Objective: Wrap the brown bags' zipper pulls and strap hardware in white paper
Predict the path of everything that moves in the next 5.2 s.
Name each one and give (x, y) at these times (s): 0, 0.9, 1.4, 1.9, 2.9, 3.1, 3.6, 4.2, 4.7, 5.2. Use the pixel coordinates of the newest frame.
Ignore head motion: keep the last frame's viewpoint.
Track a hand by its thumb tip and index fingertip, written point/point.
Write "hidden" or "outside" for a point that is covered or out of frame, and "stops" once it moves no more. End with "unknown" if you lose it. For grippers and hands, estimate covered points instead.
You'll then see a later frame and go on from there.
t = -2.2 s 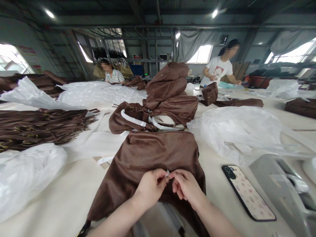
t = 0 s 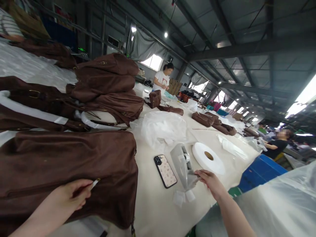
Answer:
small white paper wrap: (94, 184) (92, 187) (88, 187) (89, 191) (93, 184) (93, 185) (92, 192) (105, 185) (105, 182) (104, 179)
left hand: (95, 186)/(92, 187) (89, 189)/(92, 192) (78, 194)/(88, 182) (89, 191)/(95, 193) (89, 189)/(86, 201) (87, 191)/(92, 192) (82, 197)/(89, 200) (102, 178)/(101, 177) (104, 177)/(106, 177) (105, 180)/(105, 178)
right hand: (197, 170)/(194, 173) (161, 171)/(159, 172) (93, 186)/(91, 193) (88, 197)/(87, 204) (95, 185)/(97, 191) (94, 185)/(95, 195) (91, 190)/(95, 201) (112, 183)/(114, 186) (113, 180)/(112, 181) (113, 178)/(115, 177)

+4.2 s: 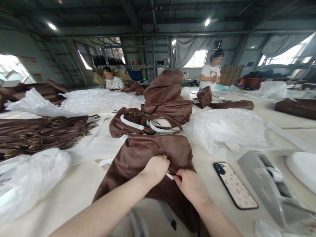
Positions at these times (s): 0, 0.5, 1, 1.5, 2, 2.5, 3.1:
small white paper wrap: (170, 176) (169, 174) (169, 171) (171, 170) hidden hidden hidden
left hand: (167, 170)/(166, 169) (169, 169)/(170, 170) (169, 172)/(169, 171) (168, 169)/(169, 169) (163, 165)/(167, 157) (148, 148)/(139, 137) (147, 150)/(139, 138)
right hand: (174, 176)/(176, 179) (175, 174)/(174, 175) (175, 173)/(176, 172) (176, 174)/(176, 174) (170, 177)/(171, 177) (165, 175)/(162, 174) (163, 173)/(162, 175)

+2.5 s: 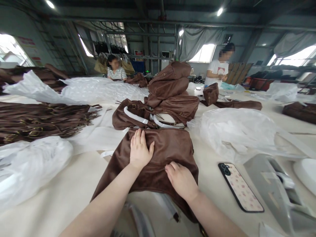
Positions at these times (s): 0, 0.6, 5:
brown leather shoulder bag: (154, 161) (151, 162) (174, 160)
left hand: (154, 143)/(145, 131) (153, 145)/(145, 132) (139, 164)/(138, 155)
right hand: (170, 171)/(167, 170) (168, 170)/(167, 171) (193, 157)/(189, 156)

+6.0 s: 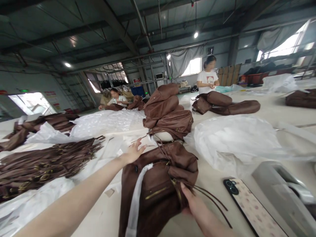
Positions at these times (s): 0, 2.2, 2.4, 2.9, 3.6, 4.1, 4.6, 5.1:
brown leather shoulder bag: (159, 184) (154, 187) (152, 185) (145, 190) (142, 191) (147, 175) (151, 175) (148, 175)
left hand: (146, 149)/(141, 141) (174, 200)/(175, 179) (175, 203)/(175, 181) outside/(181, 191) (187, 232)/(180, 188) (178, 198)/(176, 177) (182, 236)/(184, 219) (152, 209)/(153, 181)
right hand: (181, 186)/(175, 191) outside outside outside outside outside (177, 216)/(174, 213) (200, 184)/(195, 181)

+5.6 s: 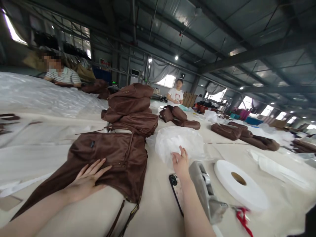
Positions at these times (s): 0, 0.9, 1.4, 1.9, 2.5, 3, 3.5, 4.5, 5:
left hand: (102, 184)/(110, 168) (102, 189)/(106, 197) (110, 194)/(109, 199) (109, 195)/(107, 201) (108, 196)/(110, 196) (108, 197)/(110, 199) unknown
right hand: (176, 156)/(173, 154) outside unknown

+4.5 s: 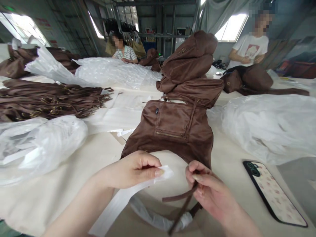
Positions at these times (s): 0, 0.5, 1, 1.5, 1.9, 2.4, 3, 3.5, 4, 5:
long white paper sleeve: (123, 196) (137, 195) (136, 190) (135, 188) (132, 190) (152, 196) (158, 209) (155, 200) (155, 201) (167, 201)
left hand: (164, 173)/(155, 182) (171, 183)/(157, 192) (167, 179)/(156, 183) (166, 174)/(156, 183) (165, 175)/(156, 180) (177, 188)/(169, 191) (187, 192)/(180, 200) (170, 184)/(155, 195) (178, 176)/(166, 187) (187, 171)/(182, 181)
right hand: (195, 178)/(193, 171) (207, 169)/(208, 164) (207, 170)/(206, 164) (201, 173)/(198, 171) (200, 175)/(196, 176) (185, 179)/(179, 175) (189, 188)/(177, 171) (195, 177)/(185, 168) (190, 176)/(183, 177) (200, 172)/(199, 167)

